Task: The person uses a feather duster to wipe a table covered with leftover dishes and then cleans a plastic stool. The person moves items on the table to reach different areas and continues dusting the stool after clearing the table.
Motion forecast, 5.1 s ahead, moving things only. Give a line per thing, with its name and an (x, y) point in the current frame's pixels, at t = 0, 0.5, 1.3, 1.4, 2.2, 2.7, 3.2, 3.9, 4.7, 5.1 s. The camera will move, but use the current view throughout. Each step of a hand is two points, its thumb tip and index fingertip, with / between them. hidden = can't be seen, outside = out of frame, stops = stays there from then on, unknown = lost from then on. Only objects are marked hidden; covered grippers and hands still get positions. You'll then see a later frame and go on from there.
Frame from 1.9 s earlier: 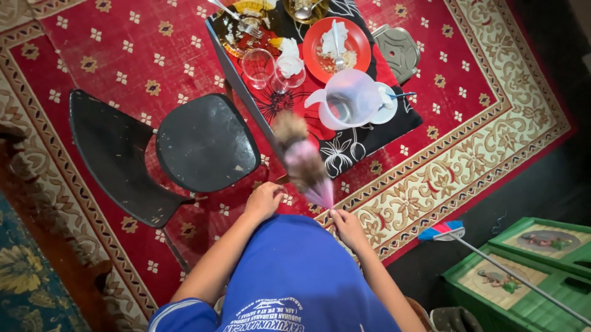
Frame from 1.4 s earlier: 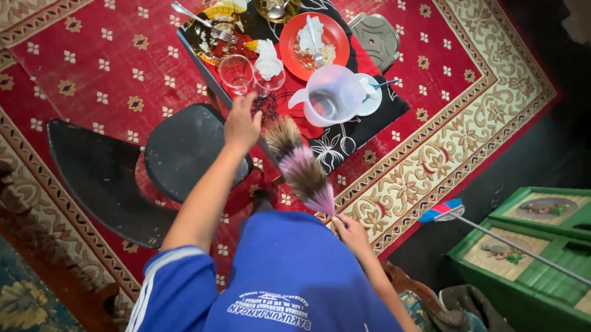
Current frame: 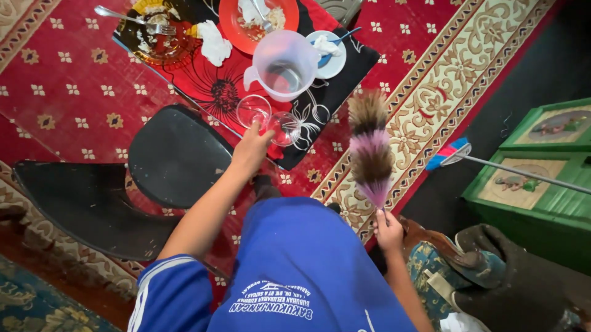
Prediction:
pink and brown feather duster: (371, 152) (367, 150) (346, 149) (353, 146) (300, 115) (209, 104) (197, 111) (199, 88) (177, 66) (202, 105)
amber glass plate with fork: (161, 32) (161, 32) (161, 32) (161, 32) (161, 32) (161, 32) (164, 37) (147, 50) (99, 72) (129, 50)
left hand: (270, 143)/(271, 136) (276, 140)/(276, 139) (277, 144)/(280, 132) (274, 148)/(280, 129) (244, 182)/(221, 169) (175, 116)/(166, 109) (163, 71)/(159, 72) (146, 84)/(141, 75) (104, 107)/(94, 102) (127, 85)/(119, 79)
right hand: (379, 211)/(375, 211) (376, 211)/(374, 209) (370, 209)/(371, 206) (373, 206)/(370, 207) (349, 205)/(338, 194) (247, 174)/(242, 171) (225, 165)/(222, 168) (220, 149)/(224, 150) (205, 131)/(209, 131) (227, 167)/(237, 159)

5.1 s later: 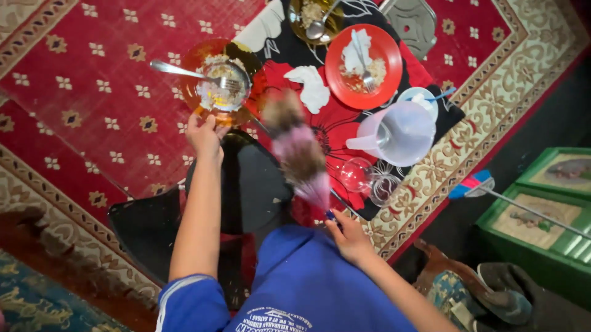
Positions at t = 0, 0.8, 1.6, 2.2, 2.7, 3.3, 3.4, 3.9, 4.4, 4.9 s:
pink and brown feather duster: (298, 152) (334, 177) (381, 161) (327, 145) (319, 159) (466, 165) (462, 179) (416, 203) (451, 188) (473, 167)
amber glass plate with fork: (223, 83) (259, 75) stops
crumpled white tissue: (310, 88) (310, 88) (315, 92) (269, 65) stops
left hand: (209, 115)/(200, 107) (244, 106)/(238, 109) (318, 105)/(314, 108) (264, 121)/(250, 110) (285, 170)/(280, 156) (321, 206)/(314, 194) (328, 216)/(322, 203) (366, 222)/(367, 200) (376, 223)/(370, 213) (443, 168)/(449, 146)
right hand: (328, 223)/(330, 211) (361, 256)/(364, 243) (382, 254)/(374, 253) (348, 227)/(353, 213) (350, 232)/(347, 221) (451, 257)/(451, 243) (445, 252)/(443, 242) (424, 255)/(422, 246) (452, 244)/(448, 236) (487, 225)/(481, 218)

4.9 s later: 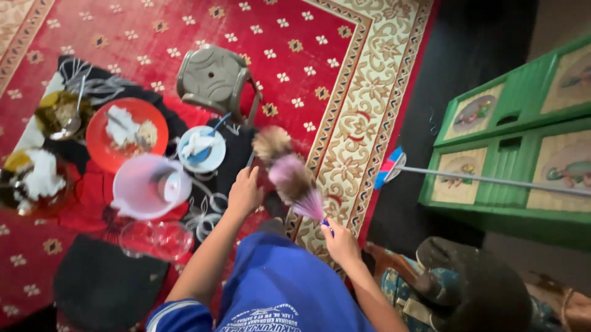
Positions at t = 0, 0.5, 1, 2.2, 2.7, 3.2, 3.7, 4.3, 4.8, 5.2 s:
pink and brown feather duster: (290, 175) (296, 125) (266, 73) (137, 56) (67, 36) (80, 13) (111, 14) (99, 23) (117, 7) (133, 3)
left hand: (261, 189)/(256, 167) (255, 158)/(254, 150) (258, 143)/(250, 143) (254, 142)/(249, 142) (235, 132)/(232, 136) (176, 98)/(182, 115) (163, 122)/(170, 129) (163, 124)/(169, 130) (112, 102)/(124, 116) (106, 112)/(115, 120)
right hand: (324, 226)/(327, 219) (329, 168)/(330, 165) (319, 94)/(318, 94) (207, 53)/(208, 60) (144, 29)/(152, 36) (145, 19)/(152, 24) (173, 17)/(176, 21) (163, 23)/(165, 26) (175, 10)/(183, 12) (189, 5)/(197, 5)

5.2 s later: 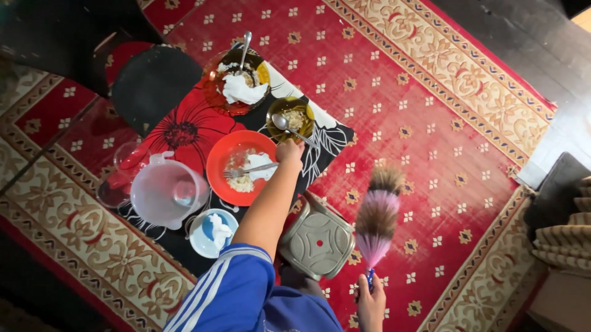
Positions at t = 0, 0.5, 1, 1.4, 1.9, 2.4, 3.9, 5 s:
pink and brown feather duster: (380, 218) (357, 162) (337, 136) (337, 147) (376, 236) (374, 243) (323, 210) (310, 219)
small amber bowl with spoon: (290, 121) (285, 128) (257, 215) (265, 197) (303, 128) (298, 122) (297, 129) (297, 129)
left hand: (299, 145)/(293, 148) (277, 149)/(274, 148) (246, 232)/(246, 231) (254, 213)/(252, 208) (297, 148)/(300, 145) (303, 158)/(307, 145) (256, 195)/(253, 191) (256, 245)/(253, 240)
right hand: (363, 276)/(361, 285) (356, 236)/(353, 235) (339, 193)/(344, 187) (347, 206)/(353, 201) (376, 295)/(378, 289) (373, 307)/(379, 301) (342, 277)/(347, 266) (346, 276)/(352, 264)

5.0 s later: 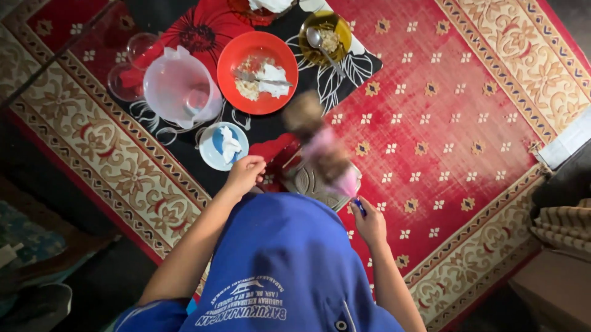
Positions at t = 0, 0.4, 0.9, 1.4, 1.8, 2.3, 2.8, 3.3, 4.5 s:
pink and brown feather duster: (322, 148) (301, 159) (296, 158) (295, 162) (307, 155) (327, 135) (332, 125) (302, 157) (287, 165)
pale blue saucer with blue spoon and tissue: (223, 146) (223, 146) (225, 143) (213, 148) (208, 146) (212, 149) stops
left hand: (267, 161)/(264, 158) (247, 171)/(246, 172) (217, 161)/(214, 162) (203, 166)/(198, 166) (235, 165)/(228, 151) (256, 180)/(254, 161) (254, 177)/(254, 161) (256, 176)/(255, 161) (258, 175)/(259, 161)
right hand: (349, 205)/(356, 197) (343, 208)/(347, 198) (334, 208)/(337, 199) (338, 210)/(341, 202) (346, 211)/(349, 204) (345, 196)/(347, 191) (348, 186)/(352, 182) (344, 203)/(347, 196) (335, 207)/(336, 199)

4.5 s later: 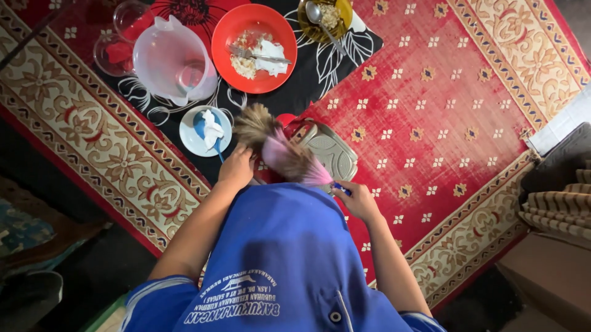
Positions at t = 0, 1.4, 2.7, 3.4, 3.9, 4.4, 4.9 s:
pink and brown feather duster: (282, 149) (297, 147) (296, 145) (289, 151) (298, 140) (311, 127) (292, 147)

